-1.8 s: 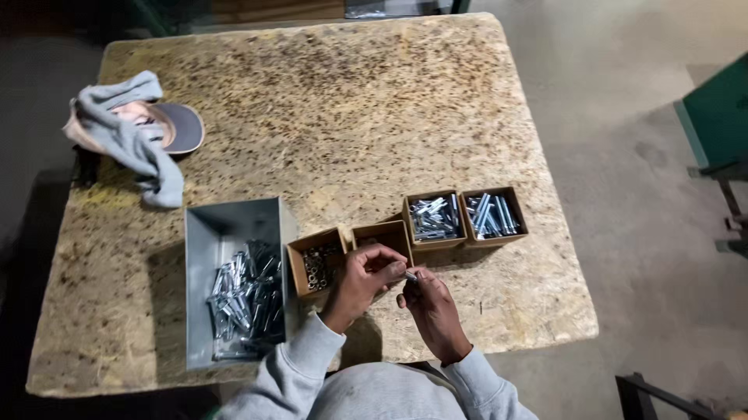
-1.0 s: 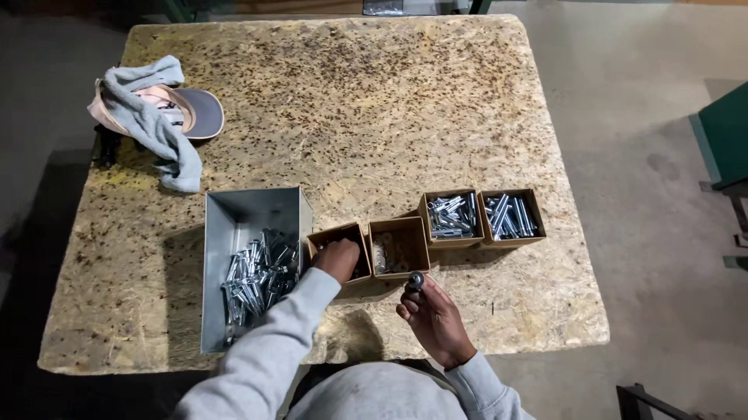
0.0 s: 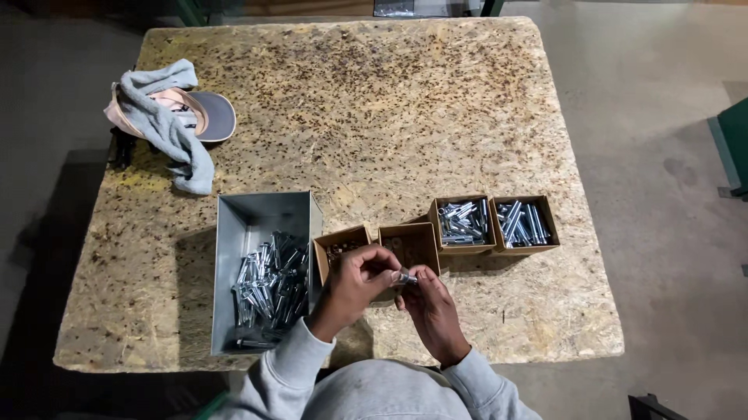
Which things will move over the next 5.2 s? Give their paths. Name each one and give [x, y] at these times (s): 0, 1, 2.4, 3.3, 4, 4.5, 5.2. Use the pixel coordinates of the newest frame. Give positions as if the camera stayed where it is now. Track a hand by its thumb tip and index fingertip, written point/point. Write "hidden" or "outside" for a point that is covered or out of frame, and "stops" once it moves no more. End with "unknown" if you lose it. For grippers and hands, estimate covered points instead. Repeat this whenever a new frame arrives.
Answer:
steel sleeve anchor bolt: [407, 279] [399, 278] [494, 280] [471, 296] [435, 286] [428, 282] [403, 283]
flat steel washer: [401, 278] hidden [498, 277] [471, 293] [437, 282] [428, 278] [400, 281]
left hand: [400, 274]/[400, 268] [385, 273]/[393, 263] [419, 345]/[429, 332] [348, 276]/[355, 276] [351, 264]/[358, 262] [357, 264]/[364, 264] [395, 280]/[394, 272]
right hand: [419, 274]/[409, 280] [415, 270]/[401, 280] [495, 281]/[489, 279] [476, 293]/[467, 297] [440, 282]/[438, 289] [433, 280]/[432, 285] [416, 277]/[406, 281]

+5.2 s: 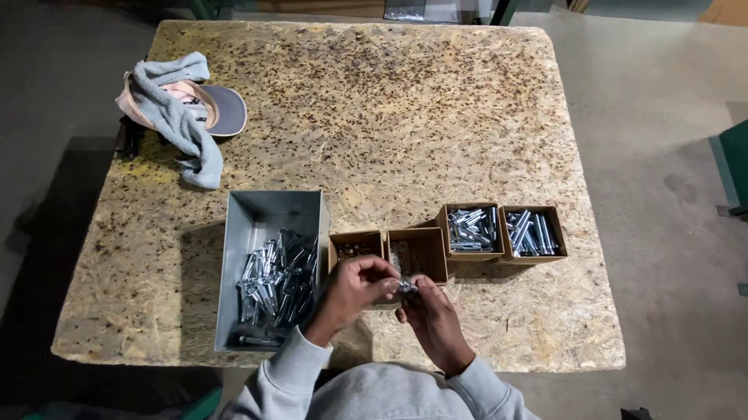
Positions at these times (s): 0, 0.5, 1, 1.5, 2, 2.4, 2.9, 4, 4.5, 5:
steel sleeve anchor bolt: [407, 288] [399, 288] [393, 284] [385, 288] [369, 288] [350, 288] [327, 288] hidden hidden hidden
flat steel washer: [404, 286] [394, 287] [387, 284] hidden hidden hidden hidden hidden hidden hidden
small hex nut: [400, 285] [391, 287] [384, 284] hidden hidden hidden [311, 287] hidden hidden hidden
left hand: [400, 285]/[399, 276] [390, 287]/[393, 283] [382, 281]/[385, 275] [370, 294]/[388, 272] [359, 295]/[369, 282] [333, 287]/[341, 280] [304, 290]/[318, 286] [328, 278]/[345, 273] [411, 265]/[421, 266] [454, 226]/[457, 221]
right hand: [420, 282]/[409, 286] [410, 282]/[398, 287] [410, 282]/[393, 282] [399, 283]/[386, 281] [383, 284]/[369, 286] [367, 281]/[352, 286] [347, 280]/[333, 288] [467, 257]/[462, 244] [508, 229]/[511, 228] [538, 267]/[538, 257]

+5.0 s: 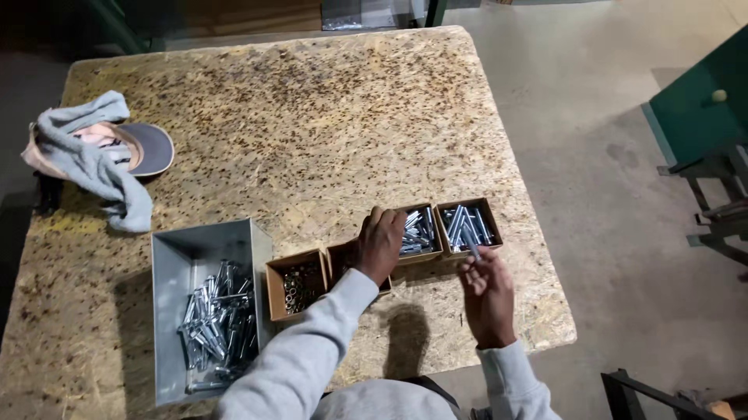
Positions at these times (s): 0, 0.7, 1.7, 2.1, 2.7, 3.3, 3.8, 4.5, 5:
threaded steel bolt: [472, 246] [415, 267] [379, 291] [404, 288] [422, 283] [402, 283] [387, 284] [389, 285] [382, 287]
steel anchor sleeve: hidden [382, 259] [354, 279] [400, 285] [419, 280] [398, 280] [386, 282] [388, 283] [381, 286]
flat steel washer: hidden hidden hidden hidden hidden [378, 262] [370, 275] [383, 278] [375, 281]
left hand: [399, 231]/[402, 225] [374, 272]/[373, 242] [365, 286]/[369, 278] [362, 264]/[368, 250] [369, 265]/[376, 270] [371, 261]/[372, 256] [369, 286]/[369, 277] [316, 278]/[324, 279] [327, 275]/[325, 273]
right hand: [478, 260]/[478, 250] [431, 279]/[429, 268] [391, 301]/[384, 292] [414, 288]/[400, 279] [433, 290]/[422, 280] [418, 289]/[405, 281] [396, 289]/[387, 279] [397, 286]/[393, 285] [392, 289]/[382, 281]

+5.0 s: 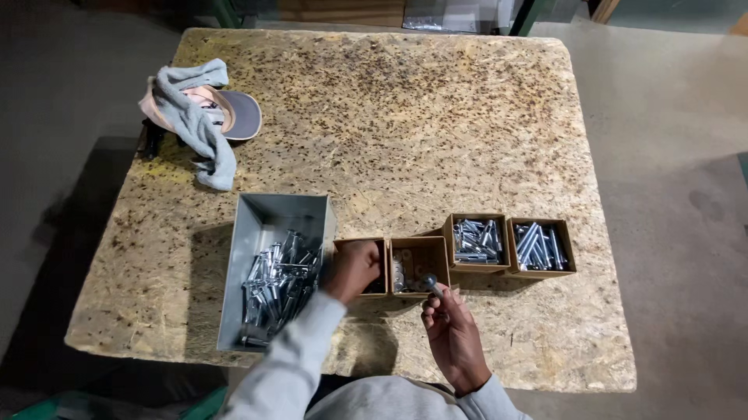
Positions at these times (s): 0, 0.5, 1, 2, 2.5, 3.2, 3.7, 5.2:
threaded steel bolt: [435, 289] [416, 291] [416, 290] [416, 294] [413, 295] [415, 292] [412, 293] [365, 316]
steel anchor sleeve: [434, 288] [414, 290] [413, 290] [414, 294] [411, 294] [414, 291] [411, 292] [365, 316]
flat steel washer: [429, 282] [405, 288] [402, 288] [403, 292] [400, 292] hidden hidden hidden
left hand: [379, 266]/[377, 264] [400, 287]/[402, 283] [395, 286]/[396, 284] [401, 297]/[397, 291] [398, 296]/[394, 290] [403, 296]/[400, 290] [400, 288]/[395, 286] [353, 317]/[350, 315]
right hand: [445, 294]/[436, 283] [433, 290]/[418, 286] [436, 289]/[420, 284] [435, 292]/[419, 289] [434, 292]/[417, 289] [429, 289]/[415, 286] [423, 290]/[411, 286] [377, 306]/[376, 325]

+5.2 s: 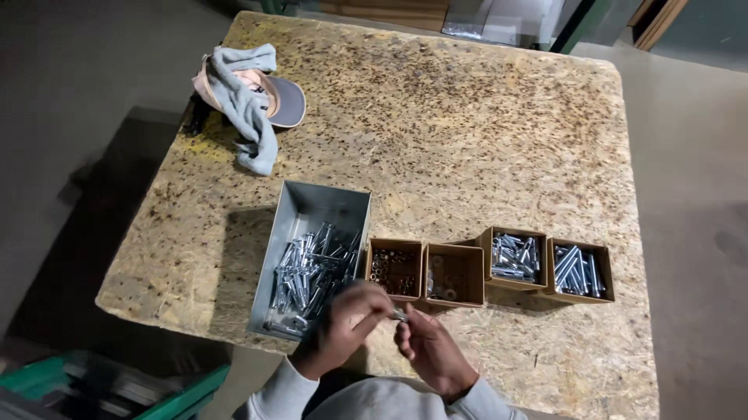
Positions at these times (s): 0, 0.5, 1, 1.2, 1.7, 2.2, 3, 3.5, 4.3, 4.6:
threaded steel bolt: hidden hidden hidden hidden [566, 273] [493, 299] [498, 318] [498, 323] [466, 315] [453, 308]
steel anchor sleeve: hidden hidden hidden hidden [500, 251] [472, 276] [498, 313] [497, 318] [465, 313] [453, 307]
left hand: [390, 315]/[388, 313] [301, 270]/[298, 244] [463, 278]/[465, 275] [507, 263]/[504, 255] [508, 254]/[507, 248] [470, 272]/[470, 270] [456, 282]/[460, 272] [439, 267]/[446, 270] [466, 300]/[474, 295] [458, 304]/[456, 294]
right hand: [407, 307]/[405, 326] [456, 294]/[439, 288] [544, 274]/[561, 270] [542, 273]/[570, 265] [555, 276]/[565, 266] [504, 312]/[493, 291] [505, 320]/[506, 322] [503, 326]/[501, 317] [469, 312]/[468, 299] [459, 313]/[457, 303]

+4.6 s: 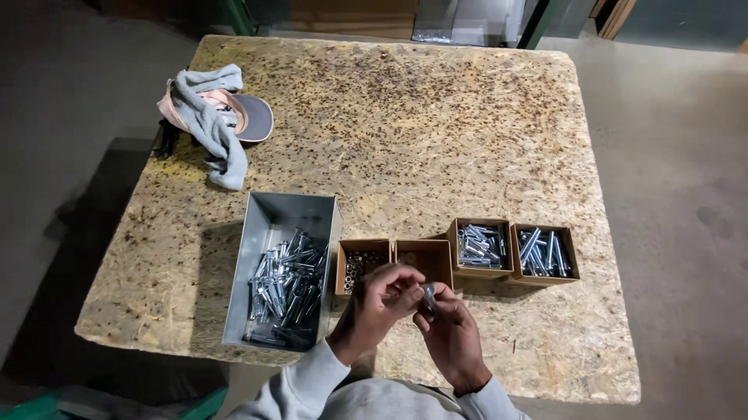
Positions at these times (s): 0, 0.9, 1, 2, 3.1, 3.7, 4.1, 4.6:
threaded steel bolt: [429, 300] [442, 309] [441, 306] [418, 300] [416, 314] [400, 318] [367, 323] hidden
steel anchor sleeve: [429, 299] [442, 308] [441, 305] [418, 300] [416, 314] [400, 318] [367, 323] hidden
flat steel washer: [427, 292] [441, 304] [440, 302] [414, 294] hidden [394, 314] hidden hidden
small hex nut: hidden hidden hidden [409, 291] hidden [389, 313] hidden hidden
left hand: [424, 292]/[424, 284] [370, 269]/[378, 270] [374, 271]/[378, 271] [413, 295]/[411, 289] [407, 312]/[400, 308] [390, 316]/[383, 314] [361, 324]/[360, 313] [284, 273]/[280, 256]
right hand: [435, 305]/[432, 294] [447, 317]/[445, 309] [448, 315]/[443, 306] [425, 307]/[422, 301] [423, 318]/[421, 310] [410, 322]/[406, 315] [372, 324]/[375, 317] [485, 293]/[476, 285]

